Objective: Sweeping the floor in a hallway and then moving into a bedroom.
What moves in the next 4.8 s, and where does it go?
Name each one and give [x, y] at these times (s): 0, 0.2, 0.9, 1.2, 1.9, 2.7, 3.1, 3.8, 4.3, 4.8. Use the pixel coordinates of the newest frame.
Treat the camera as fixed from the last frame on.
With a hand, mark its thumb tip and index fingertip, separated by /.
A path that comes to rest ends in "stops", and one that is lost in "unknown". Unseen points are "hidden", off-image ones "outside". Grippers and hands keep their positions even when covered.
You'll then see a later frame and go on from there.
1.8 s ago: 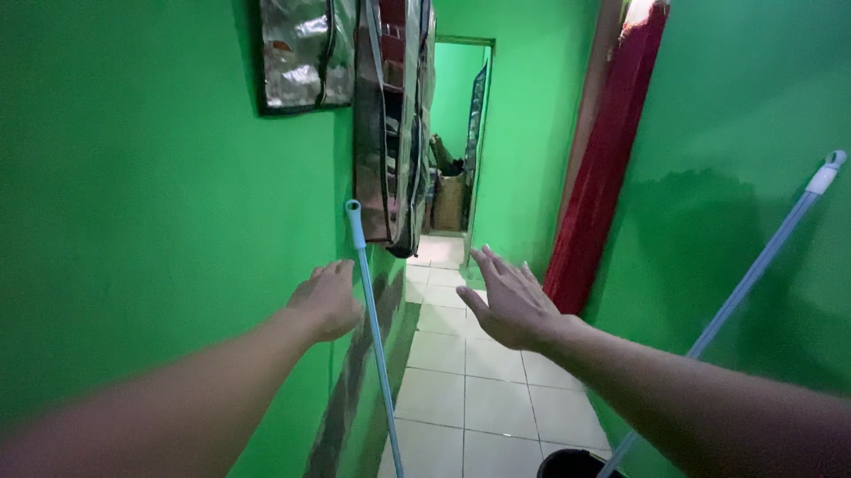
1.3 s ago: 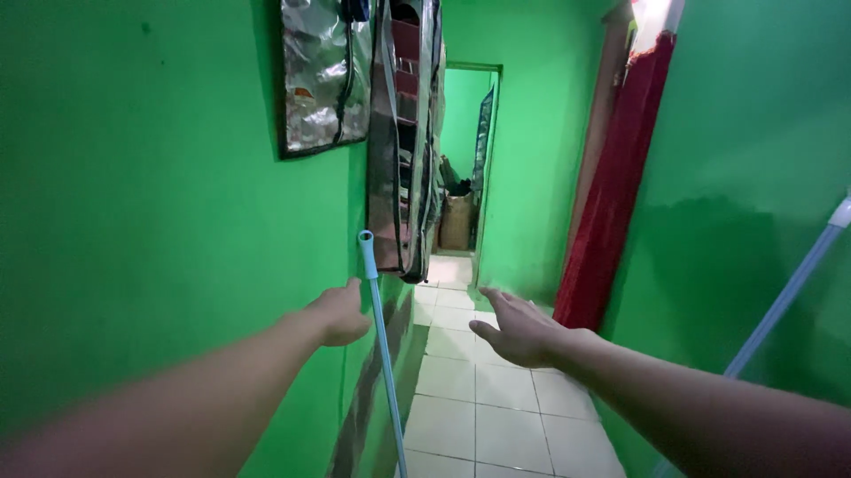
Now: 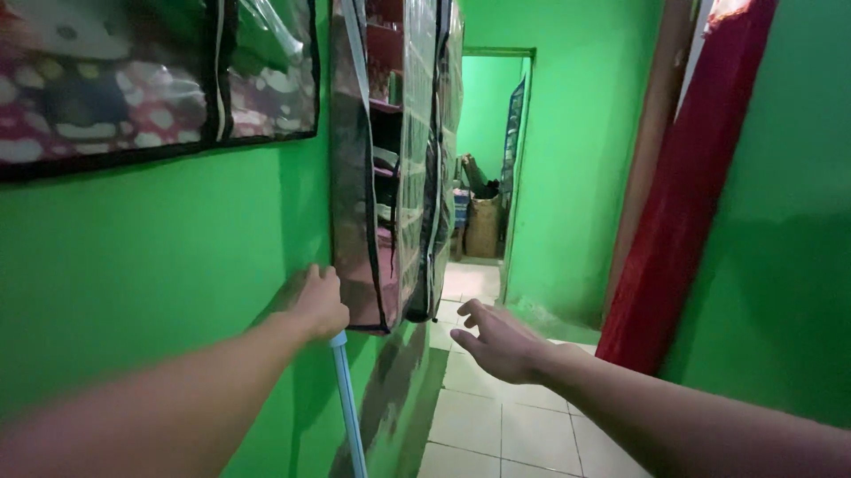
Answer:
blue broom with black bristles: [350, 412] [352, 404] [391, 425] outside outside outside outside hidden hidden hidden
left hand: [333, 311]/[328, 274] [332, 307]/[328, 276] [381, 306]/[378, 287] [429, 330]/[423, 308] outside/[572, 433] outside outside unknown
right hand: [454, 331]/[465, 316] [446, 331]/[458, 317] [467, 355]/[480, 342] [494, 388]/[503, 380] outside outside outside outside unknown

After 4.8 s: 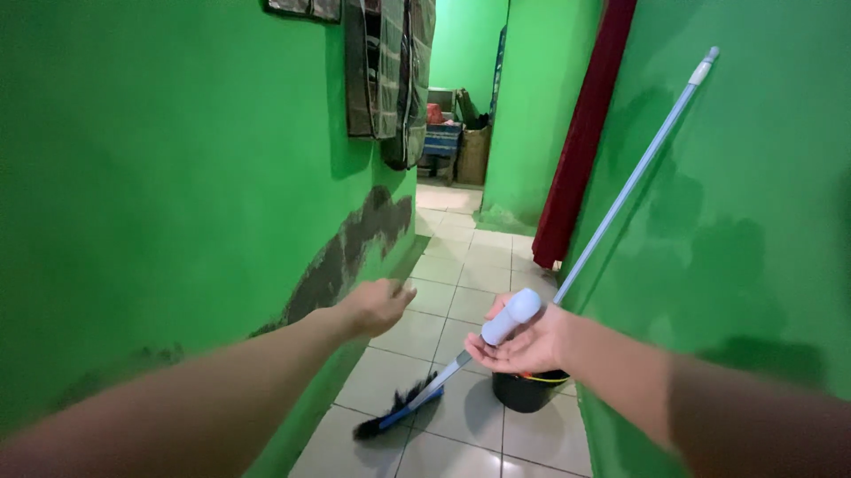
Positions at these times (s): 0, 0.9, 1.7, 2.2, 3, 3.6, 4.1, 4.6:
blue broom with black bristles: [457, 362] [460, 400] [433, 439] [449, 455] outside outside outside hidden
left hand: [413, 289]/[401, 297] [402, 339]/[384, 367] [410, 396]/[393, 406] [384, 435]/[370, 458] [379, 467]/[384, 416] outside outside outside
right hand: [489, 315]/[490, 323] [495, 356]/[491, 385] [480, 434]/[483, 445] [499, 475]/[505, 473] outside outside unknown

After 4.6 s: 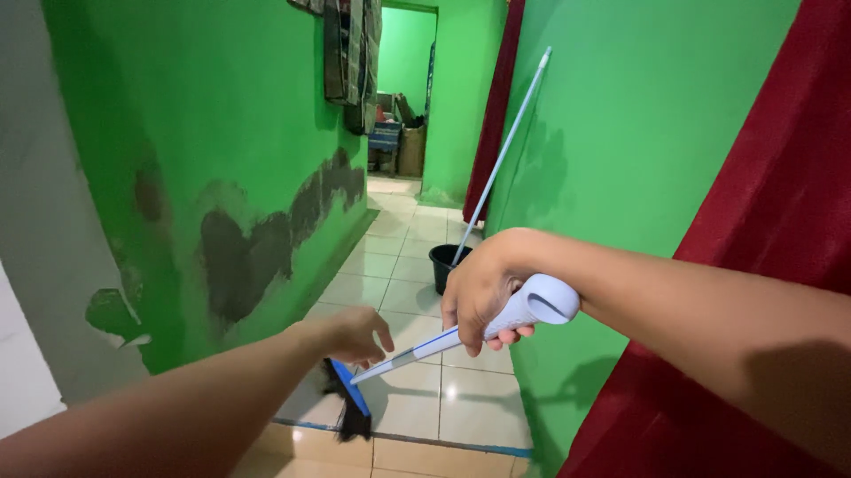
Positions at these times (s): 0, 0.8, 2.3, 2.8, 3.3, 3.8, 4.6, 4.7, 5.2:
blue broom with black bristles: [415, 353] [351, 326] [324, 248] [325, 214] [330, 205] [321, 199] [415, 229] [427, 237] [410, 242]
left hand: [377, 361]/[389, 351] [277, 337]/[273, 343] [326, 235]/[324, 258] [327, 199]/[329, 220] [333, 204]/[338, 215] [339, 199]/[342, 214] [429, 224]/[425, 247] [440, 232]/[442, 250] [427, 248]/[423, 259]
right hand: [473, 355]/[464, 349] [391, 341]/[400, 329] [332, 262]/[341, 256] [333, 221]/[339, 222] [330, 211]/[336, 214] [338, 215]/[343, 219] [411, 225]/[414, 233] [423, 237]/[428, 246] [397, 230]/[401, 232]

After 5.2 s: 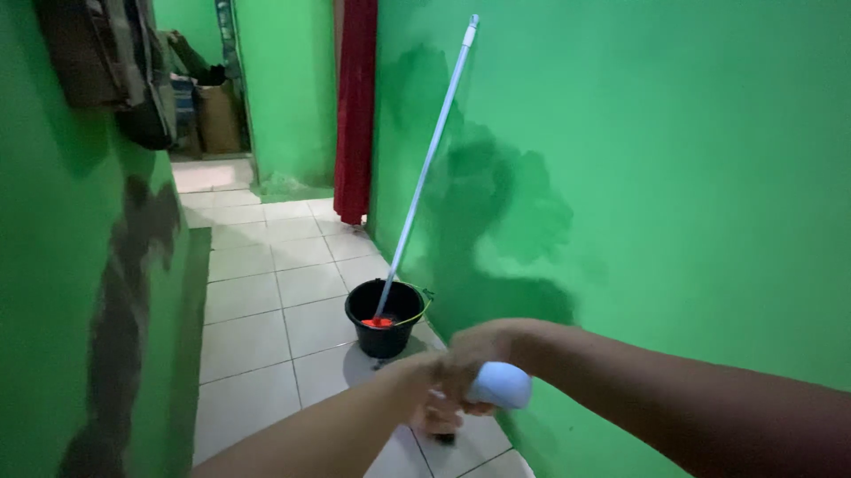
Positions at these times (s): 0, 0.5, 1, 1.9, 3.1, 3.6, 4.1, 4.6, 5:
blue broom with black bristles: [459, 394] [426, 356] [519, 402] [515, 352] [544, 357] [567, 362] [545, 426] [420, 370] [417, 345]
left hand: [473, 380]/[460, 389] [414, 347]/[412, 353] [542, 384]/[544, 401] [504, 339]/[505, 352] [520, 353]/[520, 362] [552, 350]/[549, 356] [559, 392]/[556, 425] [419, 356]/[411, 373] [398, 348]/[411, 357]
right hand: [456, 405]/[462, 405] [439, 362]/[448, 369] [513, 399]/[518, 399] [540, 345]/[564, 368] [563, 334]/[580, 355] [583, 372]/[593, 385] [544, 407]/[554, 413] [433, 355]/[442, 368] [446, 319]/[442, 339]

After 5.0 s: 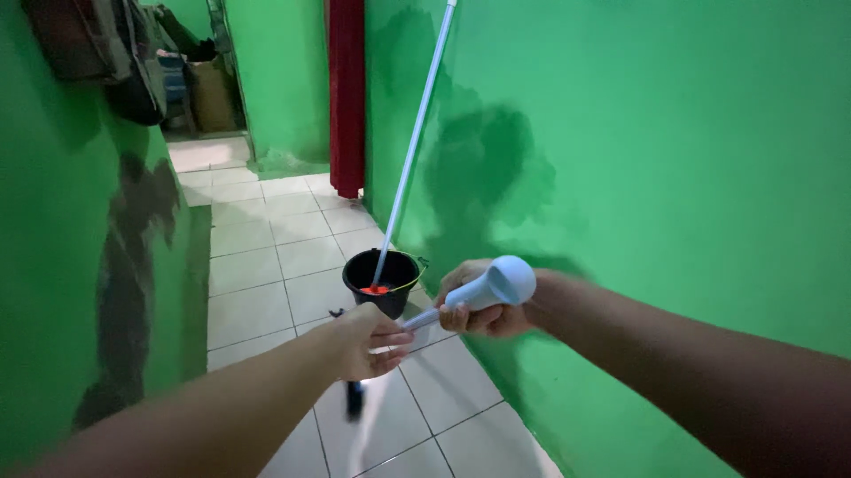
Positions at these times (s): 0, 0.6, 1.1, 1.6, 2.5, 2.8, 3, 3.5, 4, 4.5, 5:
blue broom with black bristles: [415, 323] [450, 375] [283, 343] [291, 308] [277, 239] [261, 226] [247, 222] [262, 249] [258, 187] [206, 207] [160, 233]
left hand: [396, 327]/[409, 335] [380, 337]/[382, 347] [286, 335]/[286, 359] [296, 306]/[303, 331] [282, 223]/[301, 253] [243, 208]/[253, 241] [224, 211]/[232, 241] [237, 218]/[245, 240] [223, 207]/[228, 225] [211, 218]/[216, 219] [169, 237]/[171, 244]
right hand: [441, 296]/[439, 316] [418, 357]/[426, 368] [281, 317]/[288, 329] [306, 263]/[310, 277] [277, 200]/[272, 207] [281, 193]/[279, 194] [271, 193]/[270, 203] [249, 236]/[258, 239] [264, 182]/[267, 183] [199, 163]/[212, 165] [142, 211]/[154, 203]

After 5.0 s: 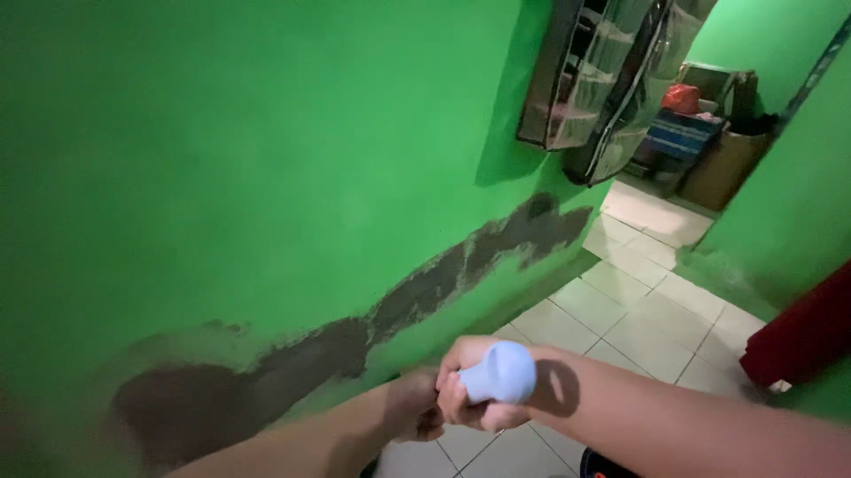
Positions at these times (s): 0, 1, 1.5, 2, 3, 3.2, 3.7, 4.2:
blue broom with black bristles: [445, 392] [466, 403] [584, 401] [696, 420] [593, 407] [597, 414] [680, 417] [669, 396]
left hand: [461, 382]/[455, 395] [476, 385]/[465, 415] [585, 388]/[566, 400] [687, 409]/[681, 419] [607, 387]/[613, 414] [667, 418]/[658, 438] [684, 440]/[650, 446] [575, 385]/[555, 392]
right hand: [441, 375]/[456, 376] [489, 395]/[506, 392] [607, 394]/[613, 401] [715, 413]/[715, 417] [597, 399]/[596, 405] [633, 423]/[627, 427] [725, 418]/[731, 429] [676, 412]/[690, 419]

